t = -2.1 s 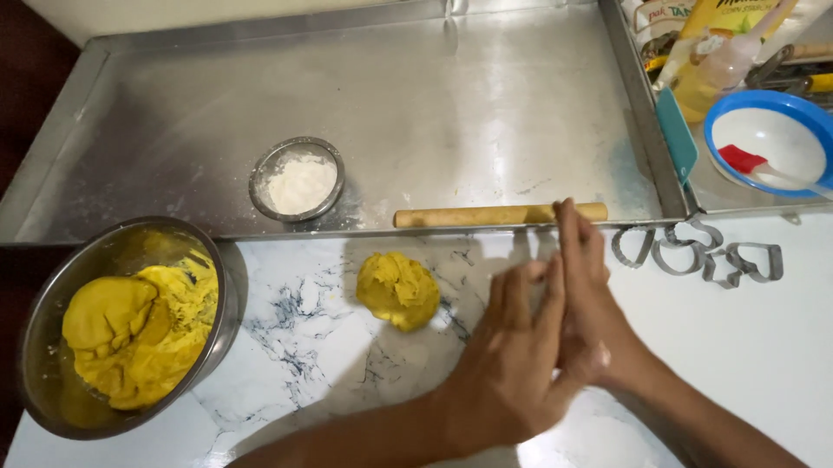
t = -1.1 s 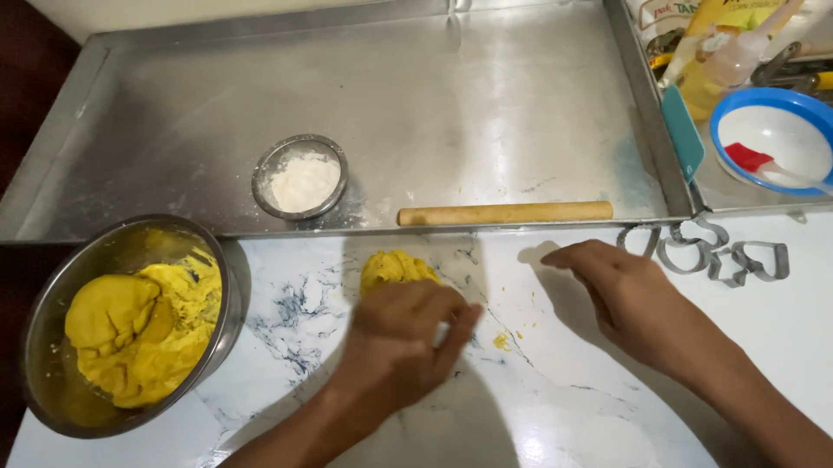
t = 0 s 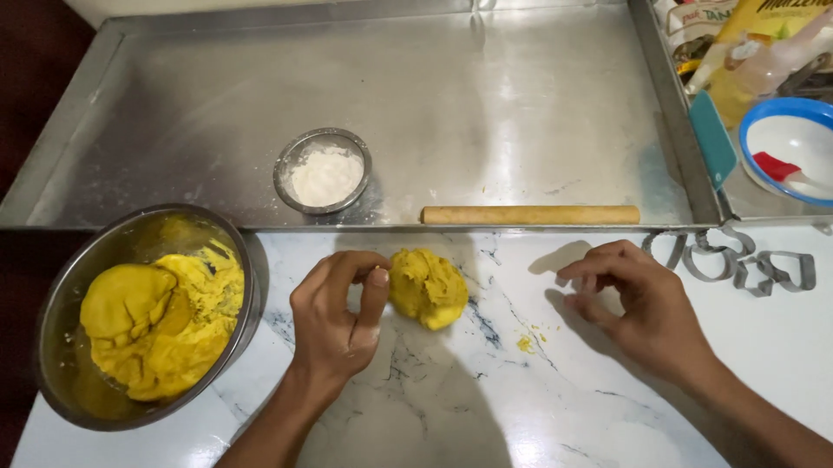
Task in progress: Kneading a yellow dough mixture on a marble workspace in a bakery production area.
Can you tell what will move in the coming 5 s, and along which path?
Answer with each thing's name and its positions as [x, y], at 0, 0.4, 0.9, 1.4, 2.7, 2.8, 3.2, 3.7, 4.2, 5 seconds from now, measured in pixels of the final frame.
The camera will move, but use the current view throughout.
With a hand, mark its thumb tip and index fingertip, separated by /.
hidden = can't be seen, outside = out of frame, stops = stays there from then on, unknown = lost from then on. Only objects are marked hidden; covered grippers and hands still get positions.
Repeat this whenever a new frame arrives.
small ball of yellow dough: [428, 287] [428, 287] [428, 287] [428, 287] [427, 290] [428, 292] [432, 310] [483, 328] [528, 320] [545, 324]
left hand: [380, 265]/[382, 264] [379, 264]/[382, 263] [376, 265]/[380, 265] [379, 265]/[382, 266] [415, 280]/[399, 251] [407, 275]/[400, 256] [422, 286]/[425, 278] [490, 311]/[497, 292] [534, 328]/[534, 315] [585, 332]/[559, 242]
right hand: [573, 303]/[564, 283] [558, 302]/[551, 287] [570, 295]/[564, 271] [552, 326]/[531, 280] [578, 293]/[547, 278] [575, 289]/[545, 275] [548, 281]/[522, 272] [584, 269]/[555, 268] [587, 269]/[561, 266] [616, 249]/[595, 239]

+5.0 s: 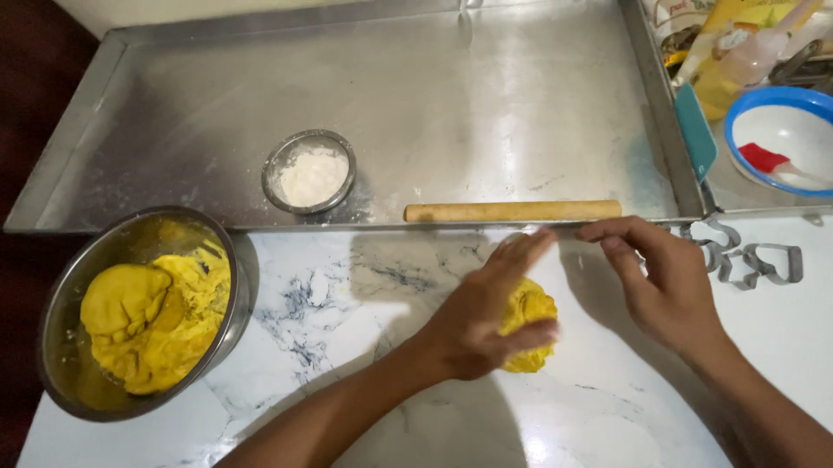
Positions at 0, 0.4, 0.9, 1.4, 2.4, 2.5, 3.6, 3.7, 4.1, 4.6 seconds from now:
small ball of yellow dough: [527, 320] [481, 326] [511, 327] [526, 307] [525, 304] [516, 304] [512, 331] [506, 330] [477, 343] [489, 325]
left hand: [569, 327]/[548, 237] [366, 231]/[434, 196] [339, 232]/[421, 198] [342, 231]/[414, 203] [358, 236]/[423, 209] [361, 236]/[424, 210] [518, 355]/[510, 285] [506, 340]/[490, 273] [440, 271]/[438, 260] [413, 266]/[410, 261]
right hand: [607, 243]/[587, 234] [466, 349]/[456, 274] [504, 362]/[489, 270] [512, 333]/[497, 297] [526, 281]/[505, 261] [503, 295]/[484, 259] [536, 250]/[535, 244] [536, 274]/[518, 254] [486, 391]/[454, 313] [484, 355]/[473, 342]

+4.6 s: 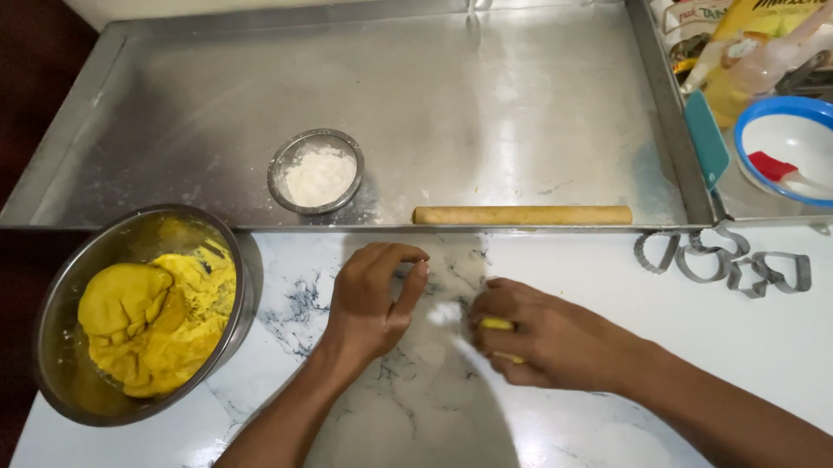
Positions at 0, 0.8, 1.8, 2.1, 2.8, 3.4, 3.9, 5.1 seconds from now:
small ball of yellow dough: [498, 329] [483, 322] [410, 289] [449, 312] [501, 296] [520, 293] [556, 290] [530, 285]
left hand: [424, 267]/[420, 262] [434, 263]/[432, 248] [406, 286]/[424, 263] [406, 323]/[464, 265] [373, 248]/[378, 245] [416, 278]/[411, 253] [535, 252]/[539, 237] [514, 309]/[493, 251]
right hand: [494, 360]/[482, 346] [480, 332]/[463, 283] [646, 225]/[612, 233] [591, 247]/[565, 255] [527, 323]/[507, 285] [539, 324]/[531, 308] [556, 355]/[584, 246] [565, 282]/[549, 278]

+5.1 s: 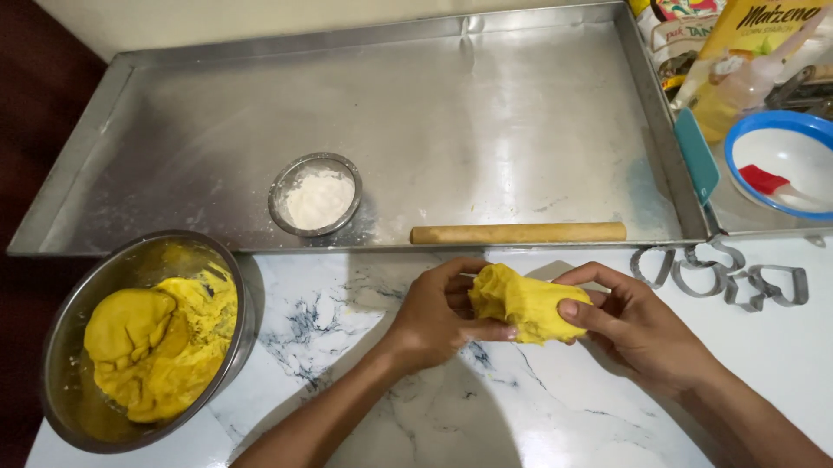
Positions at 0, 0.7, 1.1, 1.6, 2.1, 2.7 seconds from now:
small ball of yellow dough: [530, 306] [529, 296] [535, 338] [553, 342] [545, 344] [543, 325]
left hand: [513, 330]/[493, 272] [534, 385]/[502, 250] [490, 306]/[486, 237] [534, 374]/[533, 295] [532, 344]/[523, 311] [531, 332]/[517, 295]
right hand: [564, 303]/[549, 298] [556, 312]/[558, 258] [524, 334]/[512, 278] [589, 296]/[553, 275] [565, 329]/[548, 314] [566, 288]/[559, 281]

